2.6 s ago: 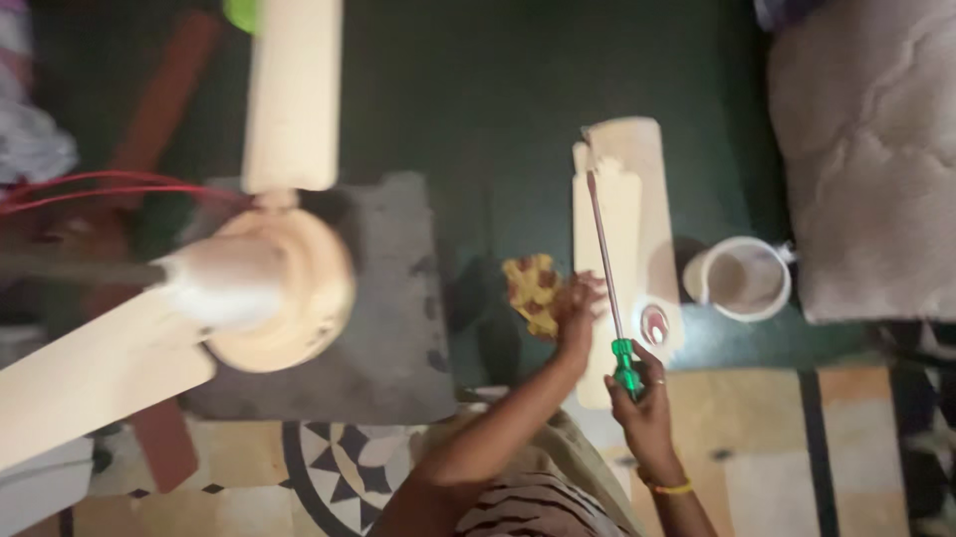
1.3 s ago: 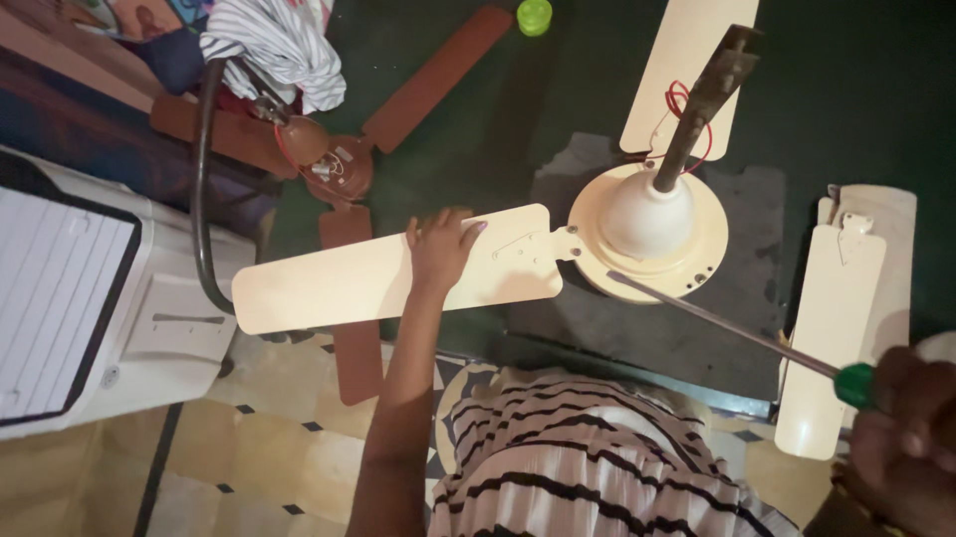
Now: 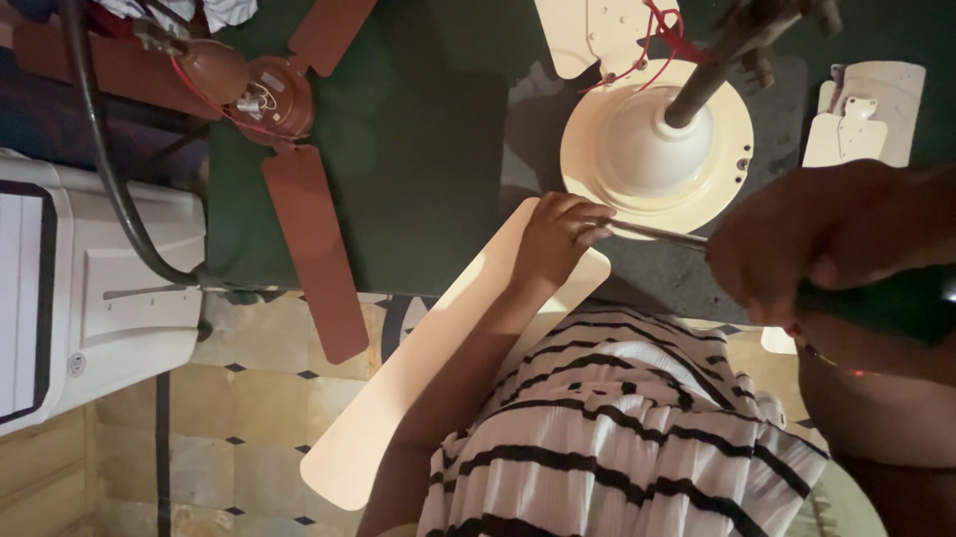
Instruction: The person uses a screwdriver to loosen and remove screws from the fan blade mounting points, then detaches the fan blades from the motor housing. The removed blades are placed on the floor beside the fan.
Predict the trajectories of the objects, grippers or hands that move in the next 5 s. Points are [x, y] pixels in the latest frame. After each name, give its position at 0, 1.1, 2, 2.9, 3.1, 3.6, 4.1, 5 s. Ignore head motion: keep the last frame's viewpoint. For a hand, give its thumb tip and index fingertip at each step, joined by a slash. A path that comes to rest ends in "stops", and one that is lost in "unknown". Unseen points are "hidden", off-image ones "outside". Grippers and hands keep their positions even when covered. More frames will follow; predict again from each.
green-handled screwdriver: [717, 248] [741, 267] [745, 214] [744, 222] [743, 224] [757, 234] [842, 161] [795, 226]
cream ceiling fan: [654, 152] [664, 137] [665, 144] [654, 149] [655, 144] [654, 144] [629, 148] [663, 134]
left hand: [609, 231]/[611, 218] [616, 219]/[610, 205] [615, 226]/[612, 213] [607, 230]/[599, 209] [597, 211]/[597, 197] [595, 226]/[592, 208] [608, 227]/[603, 216] [609, 219]/[608, 211]
right hand: [783, 327]/[805, 264] [838, 319]/[752, 272] outside/[844, 154] [766, 245]/[699, 215] [809, 225]/[715, 190] [810, 250]/[757, 202] outside/[881, 87] [878, 254]/[818, 187]

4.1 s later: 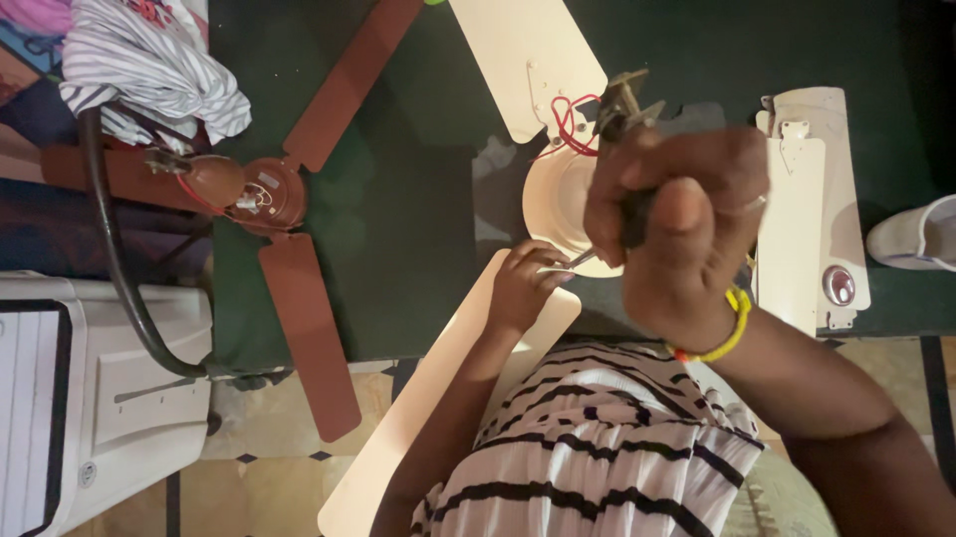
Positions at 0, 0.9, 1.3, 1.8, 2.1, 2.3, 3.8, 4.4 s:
green-handled screwdriver: [627, 228] [604, 279] [595, 287] [568, 271] [601, 226] [590, 231] [645, 224] [591, 241]
cream ceiling fan: [580, 201] [604, 187] [612, 193] [628, 179] [619, 187] [609, 193] [597, 193] [596, 205]
left hand: [568, 275]/[562, 266] [566, 268]/[564, 261] [558, 266]/[559, 256] [564, 265]/[552, 248] [564, 266]/[562, 256] [572, 258]/[567, 256] [577, 261]/[580, 249] [582, 261]/[584, 248]
right hand: [681, 204]/[649, 172] [649, 295]/[622, 247] [614, 301]/[590, 265] [548, 240]/[538, 269] [619, 240]/[578, 240] [630, 211]/[590, 212] [665, 214]/[626, 204] [595, 202]/[580, 202]

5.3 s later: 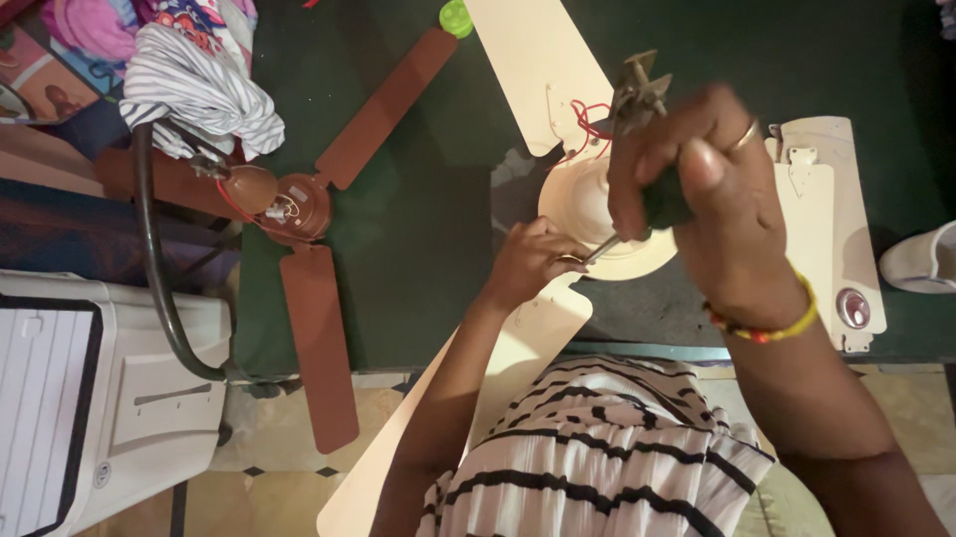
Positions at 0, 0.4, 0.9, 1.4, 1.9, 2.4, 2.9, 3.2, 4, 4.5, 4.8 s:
green-handled screwdriver: [645, 218] [647, 224] [691, 248] [767, 284] [827, 310] [823, 322] [831, 310] [823, 323] [608, 242] [583, 240] [576, 264]
cream ceiling fan: [600, 206] [601, 204] [611, 203] [607, 204] [593, 196] [593, 196] [593, 196] [590, 203] [600, 201] [579, 205] [608, 182]
small metal screw: hidden hidden [579, 261] [567, 244] [668, 275] [686, 184] stops
left hand: [588, 272]/[584, 257] [587, 270]/[590, 251] [577, 274]/[581, 265] [569, 252]/[567, 246] [653, 298]/[656, 294] [673, 208]/[670, 208] [590, 250]/[587, 252] [503, 266]/[488, 250] [567, 253]/[567, 244] [572, 257]/[570, 251] [569, 252]/[566, 243]
right hand: [699, 183]/[663, 176] [712, 155]/[668, 156] [917, 236]/[802, 247] [923, 300]/[887, 331] [950, 341]/[909, 349] outside/[919, 359] outside/[937, 343] outside/[935, 371] [738, 245]/[684, 239] [646, 207]/[640, 205] [516, 259]/[573, 220]

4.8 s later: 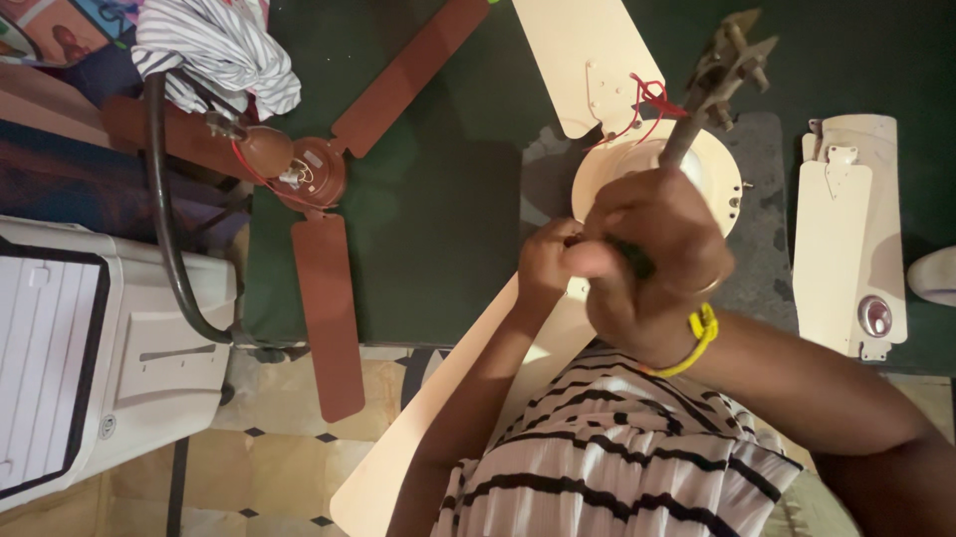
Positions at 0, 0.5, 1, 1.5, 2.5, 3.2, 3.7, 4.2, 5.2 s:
green-handled screwdriver: [627, 257] [586, 212] [609, 202] [586, 206] [623, 228] [631, 217] [622, 208] [602, 198] [648, 194]
cream ceiling fan: [654, 167] [681, 177] [705, 190] [697, 188] [699, 181] [676, 195] [719, 191] [702, 193] [644, 237]
right hand: [560, 246]/[628, 207] [541, 252]/[551, 229] [538, 193]/[596, 171] [523, 198]/[560, 182] [549, 253]/[585, 236] [632, 194]/[643, 232] [651, 165]/[600, 202] [627, 107]/[567, 162] [652, 169]/[653, 196]

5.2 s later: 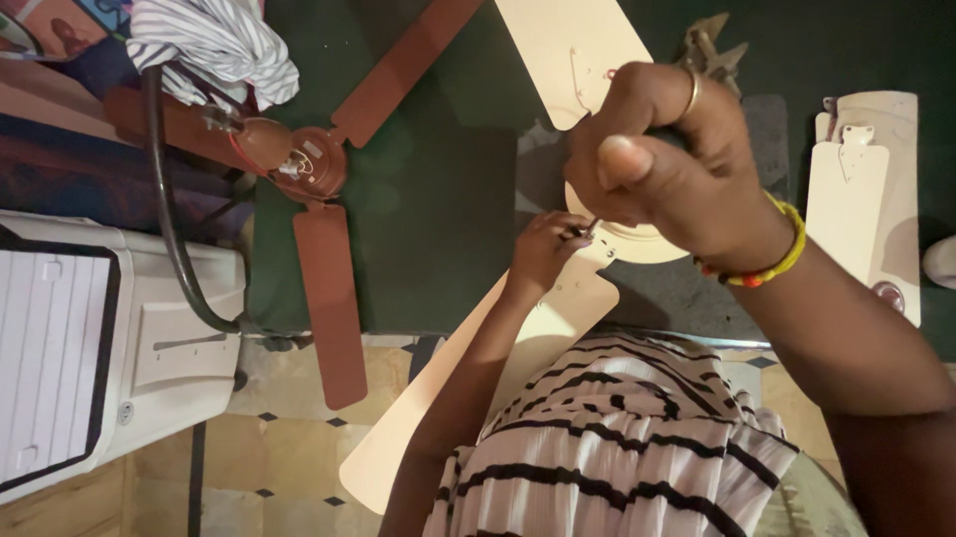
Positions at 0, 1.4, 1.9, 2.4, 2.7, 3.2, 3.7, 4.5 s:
green-handled screwdriver: [627, 182] [626, 221] [629, 184] [607, 194] [626, 227] [627, 212] [640, 207] [645, 216]
cream ceiling fan: [635, 224] [610, 184] [638, 205] [652, 185] [655, 172] [661, 171] [665, 174] [641, 178]
left hand: [590, 240]/[585, 225] [587, 244]/[590, 230] [588, 243]/[580, 237] [582, 242]/[576, 229] [575, 242]/[571, 232] [570, 241]/[570, 236] [570, 243]/[572, 246] [584, 242]/[592, 238]
right hand: [628, 156]/[634, 184] [658, 173]/[687, 173] [622, 232]/[610, 219] [564, 244]/[570, 230] [582, 281]/[562, 270] [579, 277]/[554, 269] [595, 262]/[575, 249] [655, 214]/[613, 210]

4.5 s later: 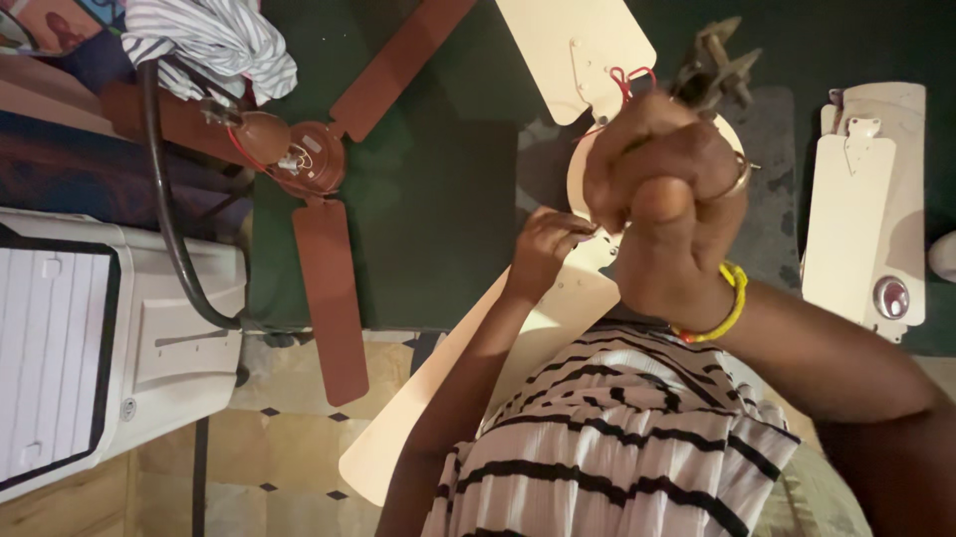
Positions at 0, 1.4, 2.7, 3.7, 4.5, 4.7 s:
green-handled screwdriver: [627, 201] [648, 208] [668, 187] [610, 139] [633, 162] [611, 219]
cream ceiling fan: [635, 172] [638, 162] [650, 174] [642, 175] [651, 170] [654, 161]
left hand: [579, 236]/[587, 232] [589, 236]/[588, 224] [597, 242]/[598, 227] [603, 225]/[591, 224] [599, 231]/[598, 221] [605, 230]/[599, 208]
right hand: [635, 197]/[597, 197] [597, 178]/[652, 159] [674, 183]/[638, 178] [611, 35]/[571, 82] [637, 76]/[609, 171] [594, 176]/[608, 247]

